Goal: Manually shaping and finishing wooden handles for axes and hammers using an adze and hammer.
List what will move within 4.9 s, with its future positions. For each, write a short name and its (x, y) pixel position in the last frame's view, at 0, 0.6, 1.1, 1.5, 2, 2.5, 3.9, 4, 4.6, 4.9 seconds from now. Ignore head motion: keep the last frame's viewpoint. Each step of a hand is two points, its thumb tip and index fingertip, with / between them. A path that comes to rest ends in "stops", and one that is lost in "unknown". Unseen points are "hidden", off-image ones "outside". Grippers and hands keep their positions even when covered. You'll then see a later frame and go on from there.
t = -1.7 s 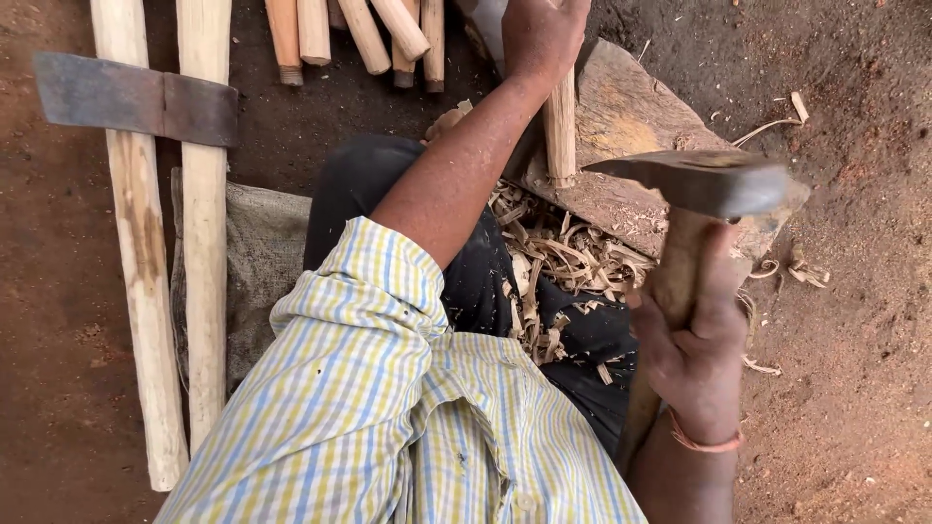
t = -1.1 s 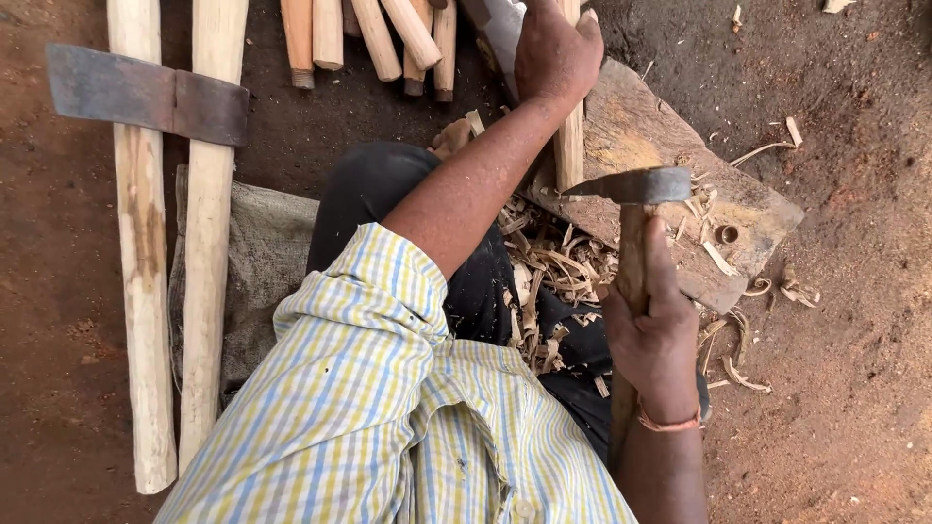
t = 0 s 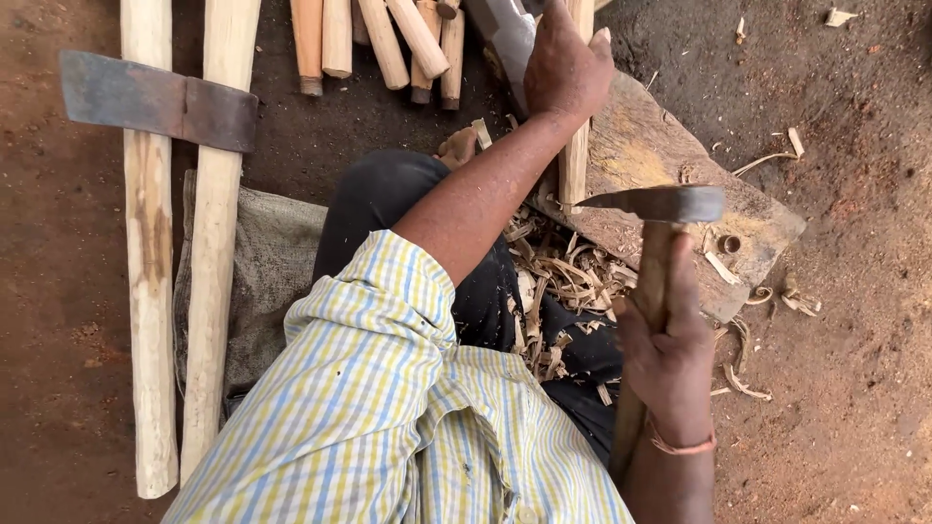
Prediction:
wooden handle blank: (577, 95) (570, 40) (571, 93) (571, 95) (568, 32) (571, 83) (573, 97) (572, 93) (576, 88) (574, 85)
adze with wooden handle: (654, 284) (623, 276) (633, 281) (636, 284) (627, 273) (638, 282) (682, 299) (707, 320) (633, 280) (638, 288)
left hand: (599, 31)/outside (610, 21)/(601, 8) (594, 33)/outside (598, 31)/(564, 3) (612, 20)/outside (607, 16)/(583, 8) (610, 35)/(588, 20) (610, 36)/(597, 34) (608, 34)/(591, 6) (602, 26)/(575, 2)
right hand: (622, 304)/(680, 239) (609, 292)/(659, 224) (624, 303)/(690, 253) (626, 303)/(688, 250) (611, 294)/(654, 230) (616, 307)/(668, 234) (641, 319)/(717, 258) (651, 319)/(739, 265) (630, 304)/(706, 248) (634, 306)/(706, 248)

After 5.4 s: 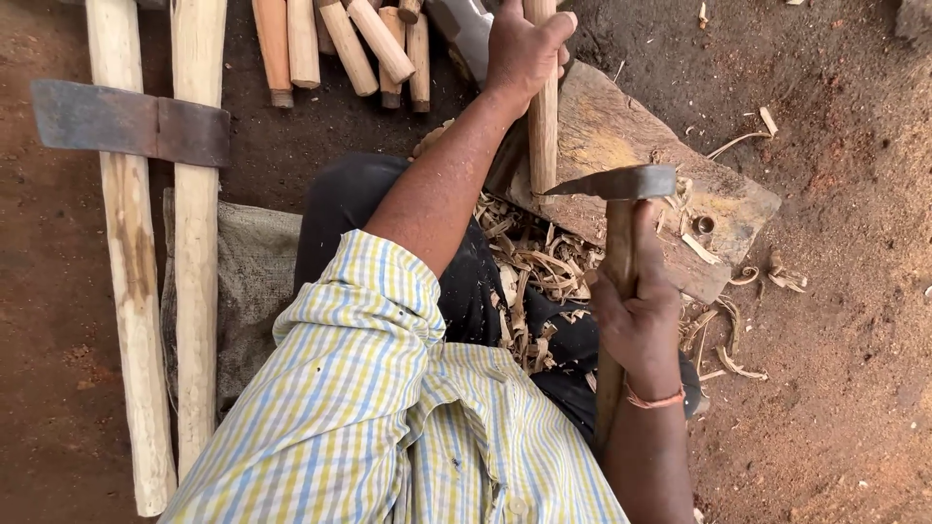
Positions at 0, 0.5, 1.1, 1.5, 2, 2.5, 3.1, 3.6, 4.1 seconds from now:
wooden handle blank: (543, 80) outside (550, 278) (684, 260) (571, 157) (482, 33) (642, 85) (662, 116) (718, 169)
adze with wooden handle: (619, 262) (637, 294) (631, 300) stops
small hammer with wooden handle: (676, 439) (676, 439) (676, 439) (676, 439) (676, 439) (676, 439) (675, 422) (640, 440) (631, 439)
left hand: (566, 17)/(552, 11) (584, 0)/outside (605, 330)/(597, 308) (732, 289)/(722, 264) (618, 158)/(601, 143) (574, 83)/(543, 64) (689, 148)/(663, 120) (694, 175)/(674, 141) (736, 221)/(751, 172)
right hand: (599, 280)/(654, 210) (626, 283)/(681, 227) (509, 404)/(503, 383) (674, 357)/(692, 355) (692, 231)/(711, 203) (552, 171)/(555, 150) (665, 413)/(699, 416) (635, 425)/(675, 422) (641, 416)/(644, 409)

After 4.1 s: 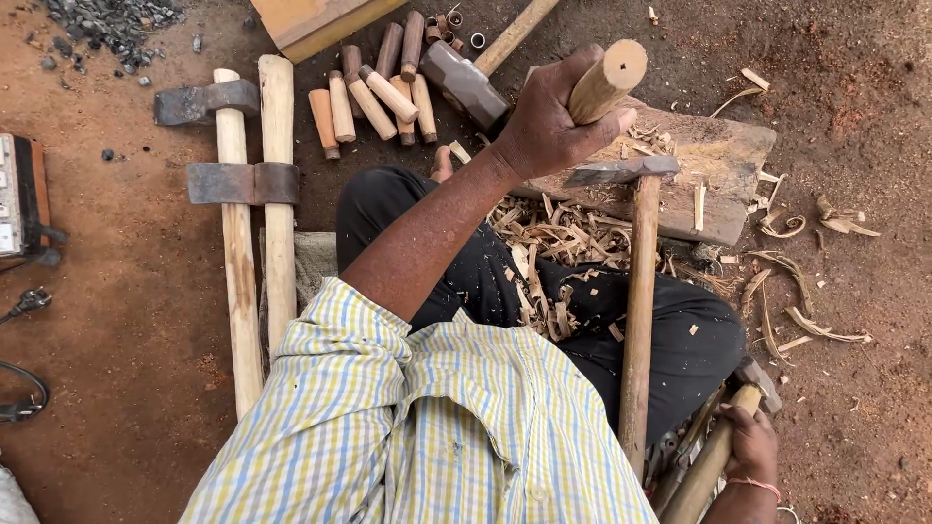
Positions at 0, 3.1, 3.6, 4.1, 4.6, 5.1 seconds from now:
wooden handle blank: (600, 90) outside outside (444, 30) (481, 89) outside
small hammer with wooden handle: (725, 437) (578, 19) (585, 143) (590, 240) (625, 304) (823, 352)
small metal ferrule ring: hidden hidden hidden hidden (470, 8) outside
left hand: (628, 121)/(623, 85) outside (505, 18)/outside (457, 70)/(444, 19) (493, 69)/(488, 68) (519, 1)/outside
right hand: (724, 404)/(729, 398) (564, 77)/(594, 50) outside (554, 277)/(577, 239) (585, 342)/(604, 317) (730, 333)/(784, 282)

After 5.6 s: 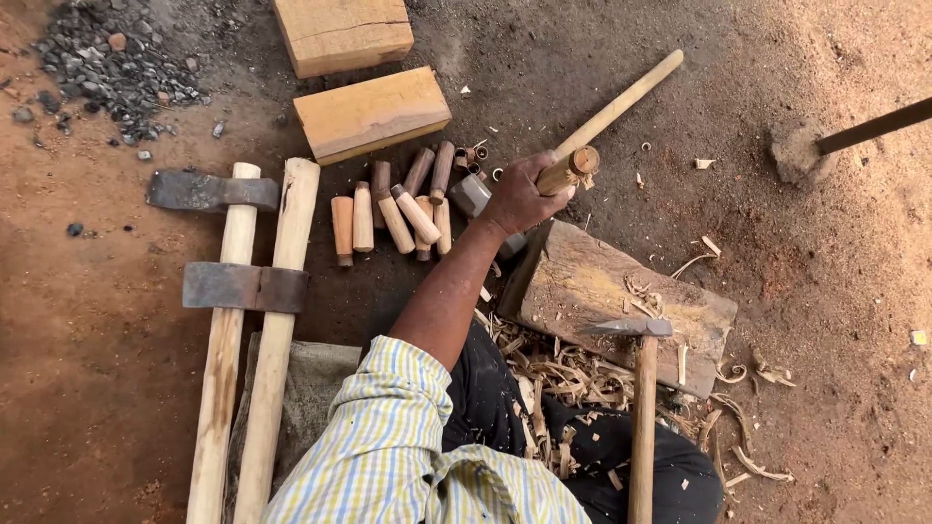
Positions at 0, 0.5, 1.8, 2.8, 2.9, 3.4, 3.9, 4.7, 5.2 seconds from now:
wooden handle blank: (562, 173) (571, 183) (576, 175) (587, 190) (582, 187) (584, 190) (592, 187) (588, 176) (574, 173)
small hammer with wooden handle: (859, 496) (836, 364) (906, 277) (866, 385) (826, 367) (818, 403) (840, 339) (636, 278) (667, 290)
small metal ferrule ring: (584, 162) (596, 167) (599, 161) (611, 180) (605, 177) (606, 182) (618, 178) (602, 167) (593, 161)
left hand: (568, 189)/(561, 172) (572, 194)/(566, 168) (583, 194)/(574, 176) (599, 200)/(581, 174) (596, 198)/(577, 177) (593, 201)/(582, 177) (591, 196)/(584, 173) (588, 194)/(578, 171) (582, 184)/(564, 162)

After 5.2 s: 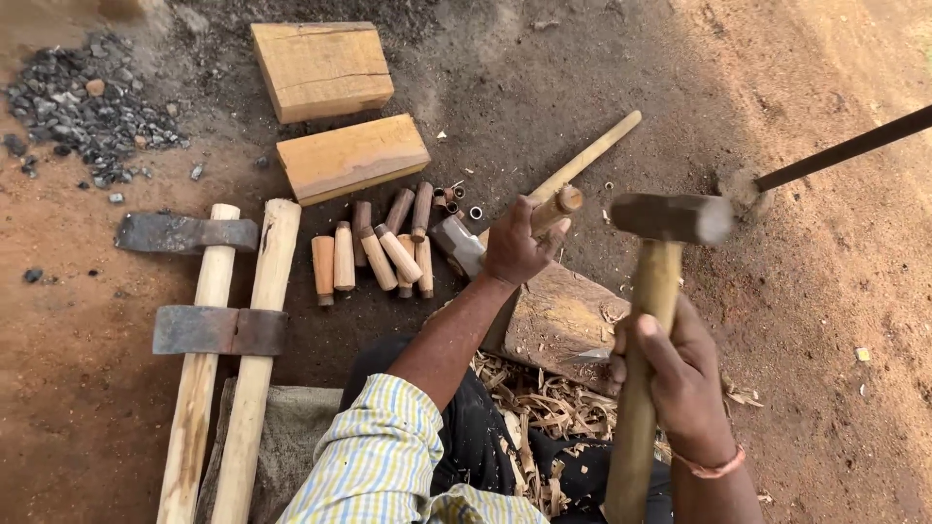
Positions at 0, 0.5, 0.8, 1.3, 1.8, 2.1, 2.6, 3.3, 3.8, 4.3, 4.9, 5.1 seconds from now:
wooden handle blank: (550, 211) (560, 228) (543, 209) (517, 238) (609, 300) (566, 330) (594, 319) (524, 271) (549, 277) (564, 281) stops
adze with wooden handle: (594, 355) (594, 355) (594, 355) (594, 355) (594, 355) (594, 355) (594, 355) (618, 388) (625, 391) (608, 359) (623, 363) (661, 359)
small hammer with wooden handle: (651, 320) (633, 317) (706, 423) outside outside outside outside hidden hidden hidden hidden hidden
small metal ferrule ring: (568, 199) (571, 192) (573, 187) (500, 279) hidden hidden hidden hidden hidden hidden hidden hidden
left hand: (559, 221)/(541, 201) (569, 236)/(552, 218) (542, 226)/(534, 215) (515, 209)/(525, 203) (647, 341)/(634, 279) (609, 386)/(632, 387) (614, 269)/(607, 277) (531, 227)/(539, 236) (563, 237)/(566, 250) (600, 259)/(590, 267) stops
right hand: (632, 314)/(624, 296) (629, 317)/(625, 302) (690, 428)/(685, 411) outside (599, 435)/(668, 407) (549, 463)/(557, 447) (581, 471)/(573, 454) (607, 417)/(641, 369) (611, 418)/(648, 361) (601, 417)/(625, 354) (608, 417)/(628, 345) (638, 416)/(689, 351)

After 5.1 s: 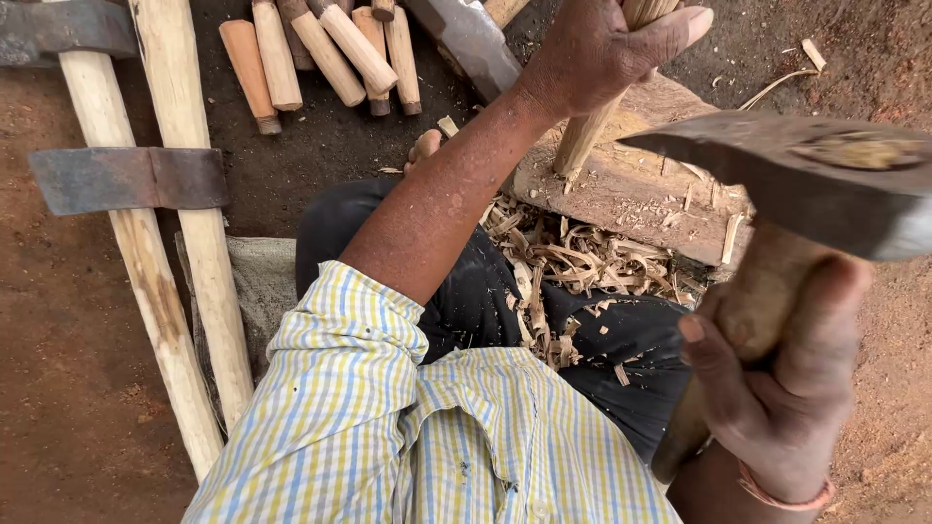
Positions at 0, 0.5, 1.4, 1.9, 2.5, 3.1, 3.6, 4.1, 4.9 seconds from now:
wooden handle blank: (609, 80) (607, 69) (616, 50) (611, 59) (599, 66) (599, 63) (596, 53) (597, 51) (610, 59)
adze with wooden handle: (765, 291) (699, 273) (635, 245) (635, 252) (702, 262) (664, 264) (621, 243) (629, 249) (693, 273)
left hand: (688, 32)/(673, 34) (685, 23)/(670, 16) (691, 7)/outside (680, 11)/outside (664, 38)/(662, 24) (670, 27)/(656, 17) (667, 21)/(652, 13) (683, 14)/outside (668, 13)/outside
right hand: (684, 315)/(823, 243) (663, 306)/(771, 234) (630, 286)/(694, 215) (615, 285)/(659, 203) (636, 305)/(704, 224) (638, 293)/(715, 224) (625, 286)/(682, 211) (615, 280)/(660, 198) (669, 297)/(775, 231)

